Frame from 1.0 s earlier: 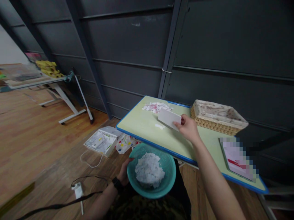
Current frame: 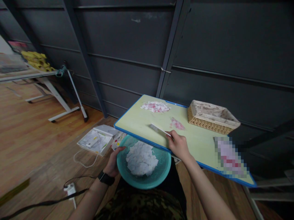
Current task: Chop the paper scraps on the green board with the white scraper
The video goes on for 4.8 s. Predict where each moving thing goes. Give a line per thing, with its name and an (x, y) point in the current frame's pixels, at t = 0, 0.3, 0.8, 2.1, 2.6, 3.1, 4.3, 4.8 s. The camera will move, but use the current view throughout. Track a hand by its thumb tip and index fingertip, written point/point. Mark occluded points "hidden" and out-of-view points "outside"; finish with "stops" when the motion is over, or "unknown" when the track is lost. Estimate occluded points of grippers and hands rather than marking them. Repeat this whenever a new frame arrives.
white plastic scraper: (160, 130) (156, 138) (153, 129) (176, 112) (173, 112) (171, 112) (163, 108) (159, 107)
teal colander of white paper scraps: (144, 161) (144, 161) (144, 162) (156, 180) (156, 180) (157, 181) hidden hidden
left hand: (126, 149)/(128, 149) (126, 148)/(129, 149) (127, 149)/(130, 148) (141, 166)/(145, 164) stops
right hand: (169, 136)/(166, 136) (167, 144)/(162, 144) (159, 136)/(157, 136) (180, 117)/(179, 114) (179, 115)/(178, 114) (178, 113)/(176, 112) (167, 107)/(169, 108) (163, 108)/(163, 109)

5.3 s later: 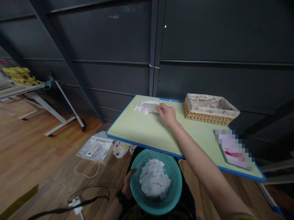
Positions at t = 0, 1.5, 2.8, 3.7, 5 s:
white plastic scraper: (152, 108) (154, 108) (158, 111) (162, 112) (165, 117)
teal colander of white paper scraps: (156, 182) (156, 181) (156, 181) (156, 181) (167, 189)
small clump of white paper scraps: hidden hidden (151, 119) (154, 123) (154, 125)
left hand: (138, 168)/(144, 162) (137, 169)/(143, 166) (139, 168)/(144, 166) (138, 169)/(143, 166) (143, 168)/(148, 170)
right hand: (157, 108)/(157, 109) (159, 108)/(159, 109) (161, 107)/(162, 108) (164, 108)/(164, 109) (166, 112)/(166, 111)

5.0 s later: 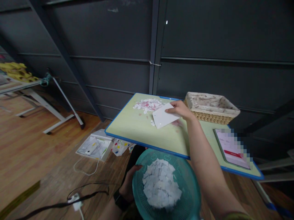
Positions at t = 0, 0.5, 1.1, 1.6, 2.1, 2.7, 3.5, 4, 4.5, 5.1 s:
white plastic scraper: (165, 116) (164, 115) (162, 115) (159, 122) (155, 123) (151, 129) (163, 110) (165, 109) (152, 128) (151, 114)
teal colander of white paper scraps: (165, 186) (154, 181) (149, 178) (148, 176) stops
small clump of white paper scraps: (153, 123) (154, 128) (154, 133) (154, 134) (153, 135) (150, 142) hidden hidden hidden hidden
left hand: (142, 167)/(147, 168) (133, 162)/(134, 164) (129, 159)/(131, 156) (128, 158)/(132, 155) (127, 158)/(129, 156) (126, 158)/(129, 158) stops
right hand: (166, 110)/(166, 110) (165, 112)/(165, 111) (163, 112)/(163, 111) (163, 122)/(164, 119) (160, 124)/(163, 121) (157, 133)/(155, 129) (167, 104)/(167, 102) (169, 103)/(169, 99) (152, 119)/(152, 117) (155, 109)/(158, 107)

